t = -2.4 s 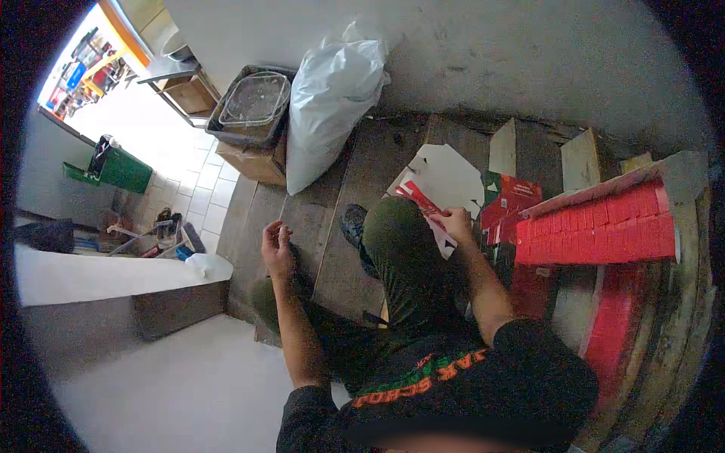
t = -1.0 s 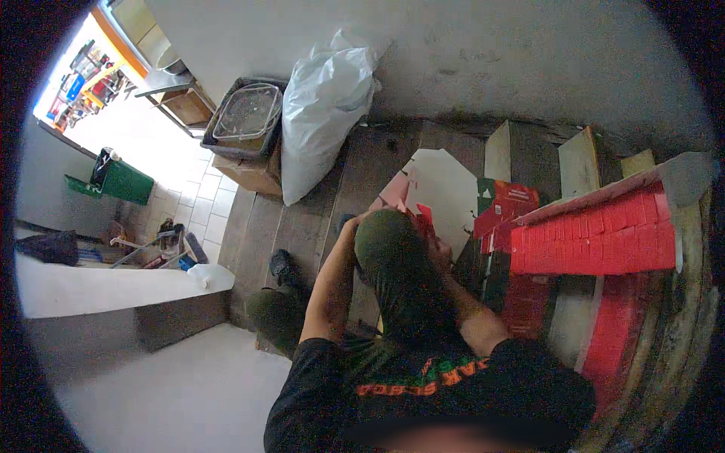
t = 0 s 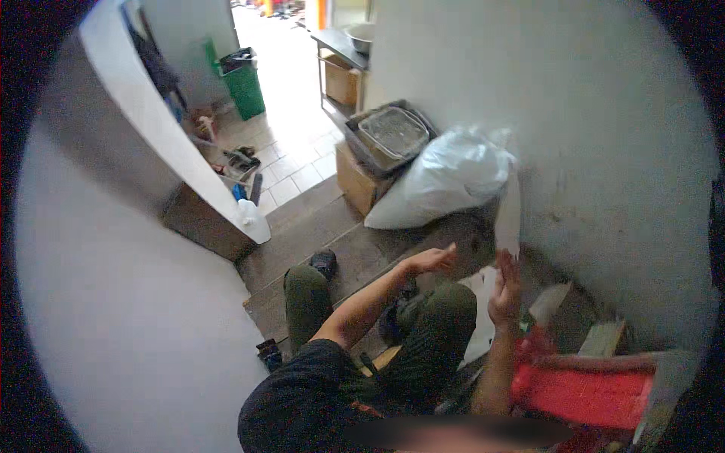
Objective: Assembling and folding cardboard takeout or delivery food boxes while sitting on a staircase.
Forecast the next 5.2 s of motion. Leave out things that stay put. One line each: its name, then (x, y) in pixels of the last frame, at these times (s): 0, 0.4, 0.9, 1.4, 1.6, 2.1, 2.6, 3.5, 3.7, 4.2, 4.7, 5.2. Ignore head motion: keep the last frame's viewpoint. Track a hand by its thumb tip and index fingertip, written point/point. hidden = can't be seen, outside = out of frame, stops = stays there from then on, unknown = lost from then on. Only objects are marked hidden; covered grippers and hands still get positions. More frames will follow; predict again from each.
red and white takeout box: (507, 221) (383, 165) (380, 185) (370, 215) (354, 204) (365, 206) (376, 205) (343, 232) (356, 239) (397, 206) (402, 179) (376, 212)
left hand: (456, 253)/(457, 264) (378, 198)/(387, 194) (384, 220)/(374, 216) (371, 216)/(383, 209) (354, 209)/(371, 202) (367, 217)/(386, 211) (400, 230)/(404, 225) (400, 242)/(396, 227) (397, 244)/(393, 226) (364, 220)/(354, 203) (377, 229)/(383, 216) (384, 217)/(384, 210)
right hand: (500, 274)/(498, 252) (429, 193)/(461, 159) (428, 190)/(422, 180) (380, 233)/(386, 180) (369, 245)/(364, 211) (376, 230)/(389, 223) (387, 208)/(395, 190) (389, 229)/(387, 219) (389, 227)/(390, 216) (438, 192)/(449, 188) (452, 182)/(441, 176) (408, 225)/(403, 195)

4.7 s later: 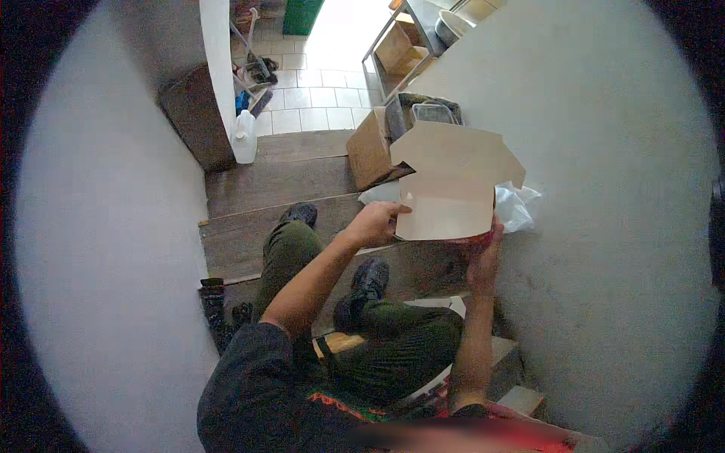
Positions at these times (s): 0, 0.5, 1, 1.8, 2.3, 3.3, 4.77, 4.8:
red and white takeout box: (451, 190) (412, 208) (417, 223) (422, 238) (401, 222) (417, 225) (392, 218) (392, 219)
left hand: (397, 222)/(409, 212) (421, 219)/(423, 212) (402, 208)/(409, 212) (418, 213)/(414, 197) (405, 199)/(411, 198) (409, 216)/(424, 221) (421, 240)/(424, 235) (420, 240)/(423, 235)
right hand: (500, 225)/(486, 209) (433, 236)/(446, 206) (416, 251)/(426, 221) (459, 225)/(456, 207) (413, 238)/(416, 217) (422, 249)/(437, 237) (429, 236)/(433, 234) (428, 236)/(432, 235)

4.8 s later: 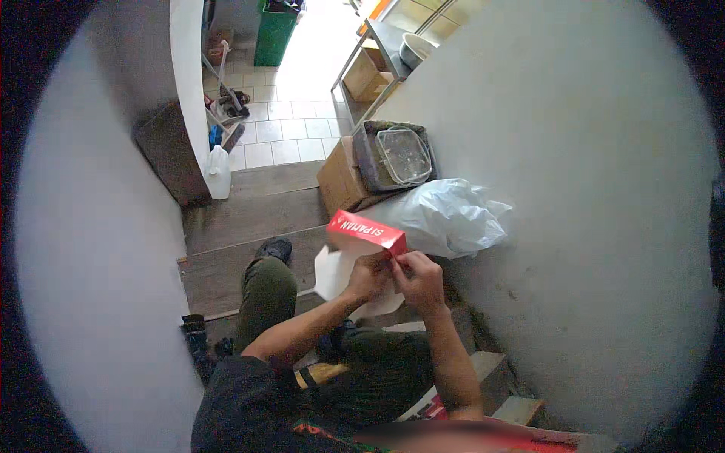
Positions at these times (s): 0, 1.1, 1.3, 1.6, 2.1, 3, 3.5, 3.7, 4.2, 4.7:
red and white takeout box: (360, 249) (362, 244) (362, 245) (371, 247) (370, 237) hidden outside outside outside outside
left hand: (390, 267)/(393, 261) (400, 264)/(407, 253) (399, 268)/(407, 256) (389, 263)/(391, 247) (368, 266)/(375, 261) (514, 444)/(547, 438) outside outside outside outside/(565, 448)
right hand: (396, 263)/(400, 261) (401, 266)/(409, 256) (397, 268)/(405, 251) (385, 271)/(392, 254) (386, 270)/(394, 234) outside outside outside outside outside

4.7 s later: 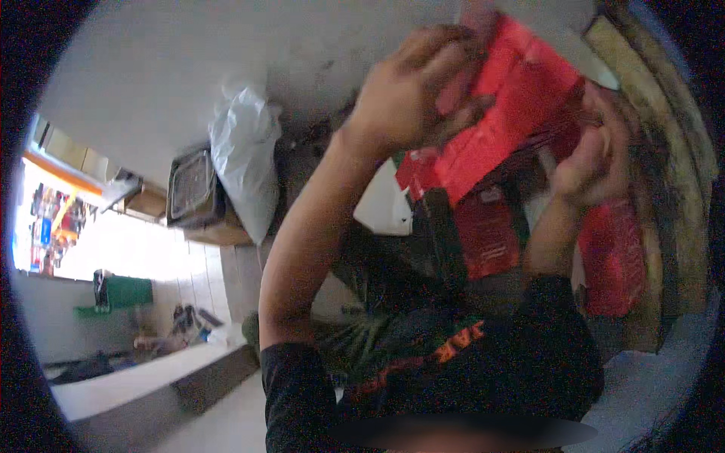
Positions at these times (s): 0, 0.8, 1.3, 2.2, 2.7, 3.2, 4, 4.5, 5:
red and white takeout box: hidden (373, 170) (323, 120) (264, 188) (236, 215) (192, 264) (183, 265) (190, 262) (213, 259)
pile of flat white box blanks: (385, 206) (385, 206) (385, 206) (385, 206) (385, 206) (292, 199) (215, 296) stops
left hand: (481, 98)/(475, 55) (236, 266)/(240, 263) (248, 256)/(251, 254) (253, 214)/(269, 199) (260, 252)/(251, 236) (205, 269)/(215, 274) (192, 272)/(204, 271) (204, 268)/(218, 251) (207, 253)/(212, 244)
right hand: (552, 115)/(553, 82) (378, 201)/(383, 195) (344, 144)/(344, 139) (308, 207)/(295, 214) (276, 228)/(266, 231) (330, 222)/(329, 217) (362, 185)/(359, 176) (217, 267)/(185, 245) (198, 259)/(200, 251)

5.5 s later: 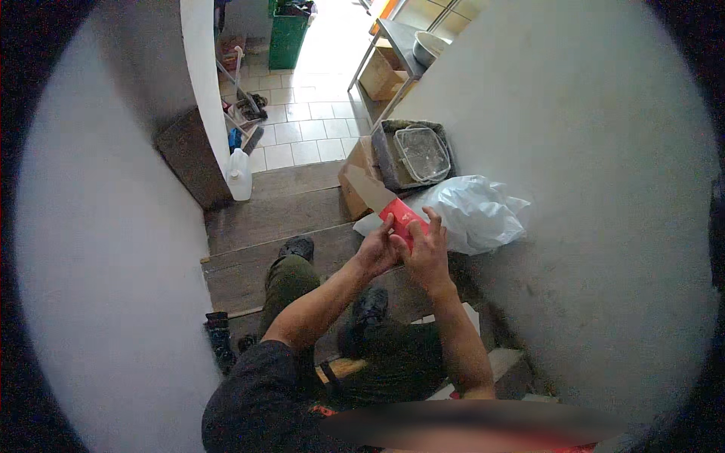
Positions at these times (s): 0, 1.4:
red and white takeout box: (394, 215) (410, 232)
left hand: (384, 214)/(408, 220) (379, 239)/(396, 215)
right hand: (392, 236)/(413, 226) (440, 229)/(450, 234)

